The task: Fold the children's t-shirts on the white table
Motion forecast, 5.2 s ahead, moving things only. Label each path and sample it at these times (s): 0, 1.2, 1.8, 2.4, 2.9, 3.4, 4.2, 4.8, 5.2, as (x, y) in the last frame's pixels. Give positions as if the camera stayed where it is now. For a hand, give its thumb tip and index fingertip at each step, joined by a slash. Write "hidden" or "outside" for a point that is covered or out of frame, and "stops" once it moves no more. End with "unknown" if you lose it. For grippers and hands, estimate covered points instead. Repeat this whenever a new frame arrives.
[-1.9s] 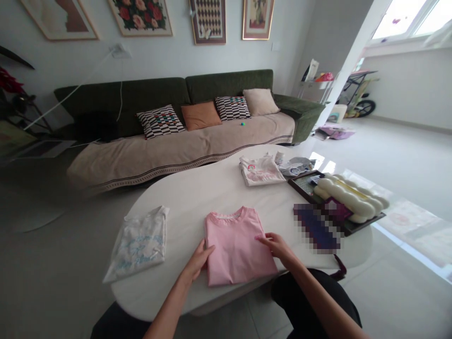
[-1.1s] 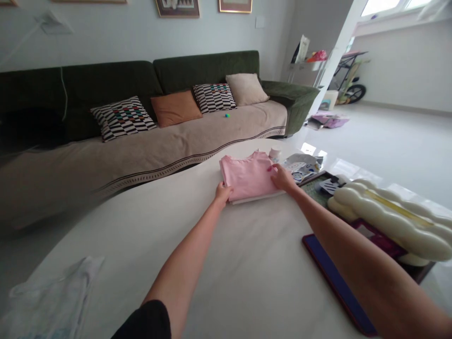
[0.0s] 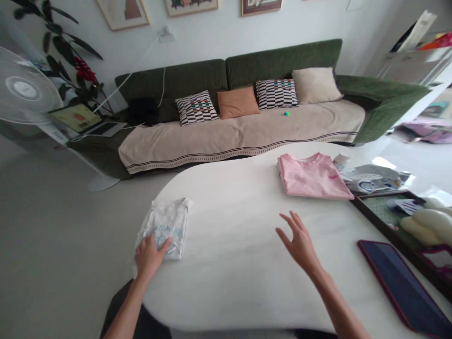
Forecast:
white t-shirt with blue print: (165, 229) (235, 270) (217, 220) (186, 296) hidden outside (243, 214) (242, 256) (249, 248)
left hand: (165, 240)/(152, 235) (197, 251)/(201, 249) unknown
right hand: (279, 228)/(280, 215) (250, 237)/(243, 228) (315, 202)/(322, 195) (163, 334)/(182, 291) unknown

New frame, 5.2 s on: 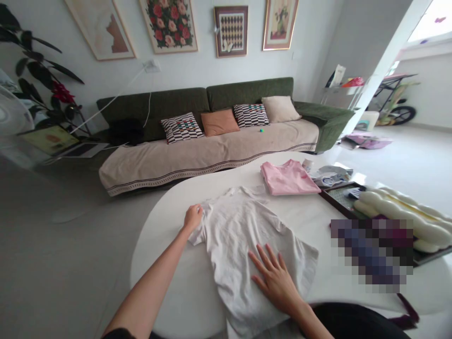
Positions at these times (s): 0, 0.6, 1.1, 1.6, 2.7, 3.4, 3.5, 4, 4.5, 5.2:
white t-shirt with blue print: (249, 249) (246, 239) (246, 238) (247, 239) (248, 242) (246, 238) (248, 237) (249, 234) (253, 233) (250, 235)
left hand: (202, 210)/(202, 209) (202, 200)/(202, 201) (212, 200)/(213, 202) (219, 194)/(220, 196) (214, 226)/(213, 212) (188, 241)/(181, 238) (188, 245)/(183, 244) (189, 217)/(189, 217) (200, 206)/(199, 205) (195, 218)/(196, 218)
right hand: (255, 278)/(251, 255) (256, 278)/(251, 255) (256, 277)/(251, 254) (256, 278)/(251, 253) (268, 272)/(260, 250) outside/(256, 320) (277, 331)/(259, 317) (290, 292)/(283, 285) (287, 259)/(285, 258) (297, 269)/(299, 277)

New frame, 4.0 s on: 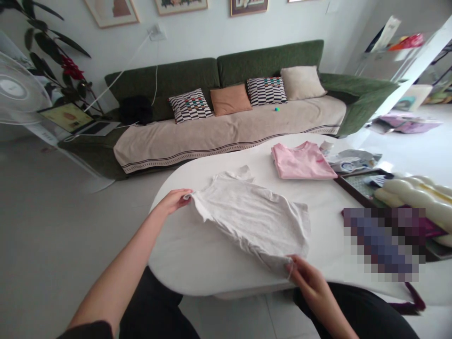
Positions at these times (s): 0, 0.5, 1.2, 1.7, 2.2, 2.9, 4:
white t-shirt with blue print: (251, 214) (256, 213) (252, 215) (255, 217) (257, 215) (249, 213) (257, 223)
left hand: (193, 194)/(193, 194) (204, 184)/(203, 184) (200, 196)/(200, 196) (201, 201)/(199, 199) (200, 202)/(199, 200) (203, 197)/(201, 192) (235, 174)/(237, 170)
right hand: (286, 269)/(281, 262) (288, 239)/(286, 239) (297, 249)/(298, 257) (299, 242)/(300, 240) (221, 195)/(226, 194) (255, 224)/(255, 218) (300, 208)/(298, 204)

